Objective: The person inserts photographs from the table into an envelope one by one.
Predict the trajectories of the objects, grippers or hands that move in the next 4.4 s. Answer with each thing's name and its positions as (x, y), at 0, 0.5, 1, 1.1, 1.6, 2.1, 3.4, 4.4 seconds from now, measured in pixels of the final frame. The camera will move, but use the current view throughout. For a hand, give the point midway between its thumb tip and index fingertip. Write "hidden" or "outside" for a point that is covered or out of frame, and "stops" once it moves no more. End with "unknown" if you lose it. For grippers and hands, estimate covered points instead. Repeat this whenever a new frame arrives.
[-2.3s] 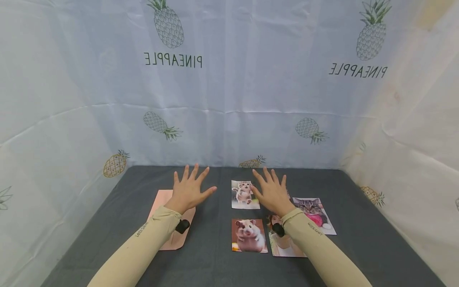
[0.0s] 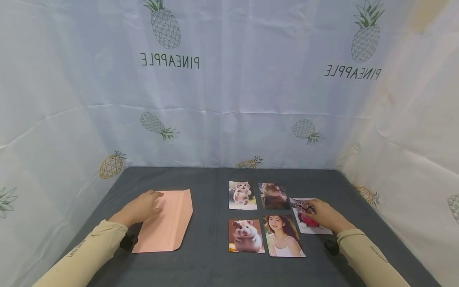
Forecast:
pink envelope: (166, 220) (165, 220) (165, 221) (166, 221) (169, 220) (180, 221) (201, 220) hidden
left hand: (161, 206) (164, 221) (164, 224) (164, 224) (168, 223) (178, 224) (201, 223) unknown

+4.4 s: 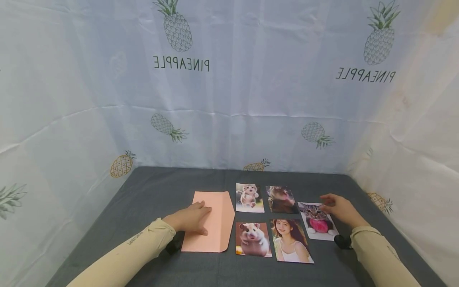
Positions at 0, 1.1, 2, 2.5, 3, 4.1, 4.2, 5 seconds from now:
photo of tabby cat with pink heart: (319, 221) (319, 221) (322, 218) (323, 204) (298, 195) (242, 213) (240, 213) (236, 216)
right hand: (323, 206) (326, 213) (330, 206) (334, 191) (311, 181) (250, 197) (248, 198) (243, 200)

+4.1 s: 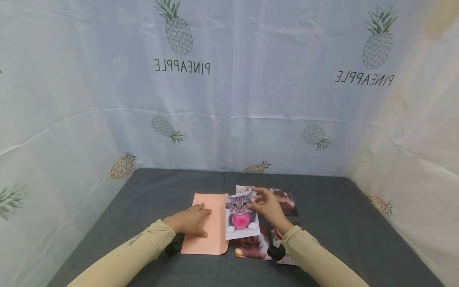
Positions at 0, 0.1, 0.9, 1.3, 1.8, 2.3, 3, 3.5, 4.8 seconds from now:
photo of tabby cat with pink heart: (242, 215) (240, 215) (235, 218) (234, 218) (233, 218) (231, 217) (232, 218) (231, 220) (227, 222)
right hand: (250, 199) (248, 200) (243, 202) (241, 202) (240, 203) (238, 202) (237, 202) (235, 205) (235, 214)

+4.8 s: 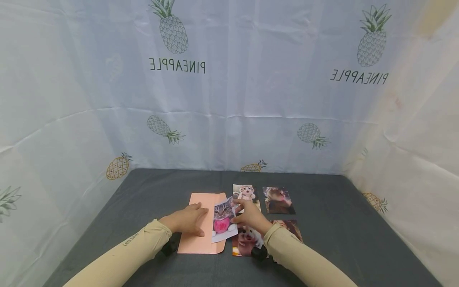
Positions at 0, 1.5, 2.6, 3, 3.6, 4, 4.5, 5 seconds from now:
photo of tabby cat with pink heart: (224, 221) (219, 222) (217, 222) stops
right hand: (232, 213) (224, 218) (219, 222) (217, 222) (215, 222) stops

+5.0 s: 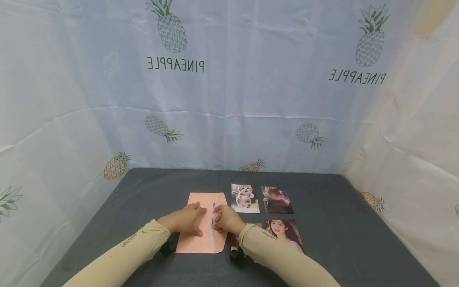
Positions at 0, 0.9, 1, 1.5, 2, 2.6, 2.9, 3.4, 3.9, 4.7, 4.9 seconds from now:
right hand: (212, 223) (211, 218) (212, 215) (227, 204) (259, 203) (289, 216) (297, 221) (296, 228) stops

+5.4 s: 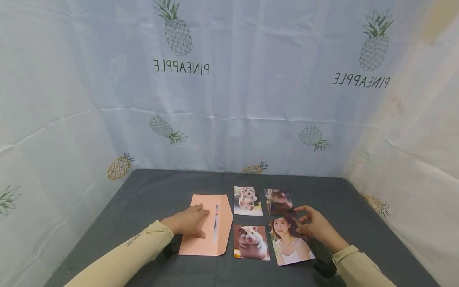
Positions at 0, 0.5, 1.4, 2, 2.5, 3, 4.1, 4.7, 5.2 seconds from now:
photo of woman in white top: (290, 239) (288, 227) (259, 220) (244, 221) (236, 219) (234, 218) (230, 219) stops
right hand: (299, 224) (298, 212) (271, 205) (255, 204) (247, 204) (243, 204) (241, 204) stops

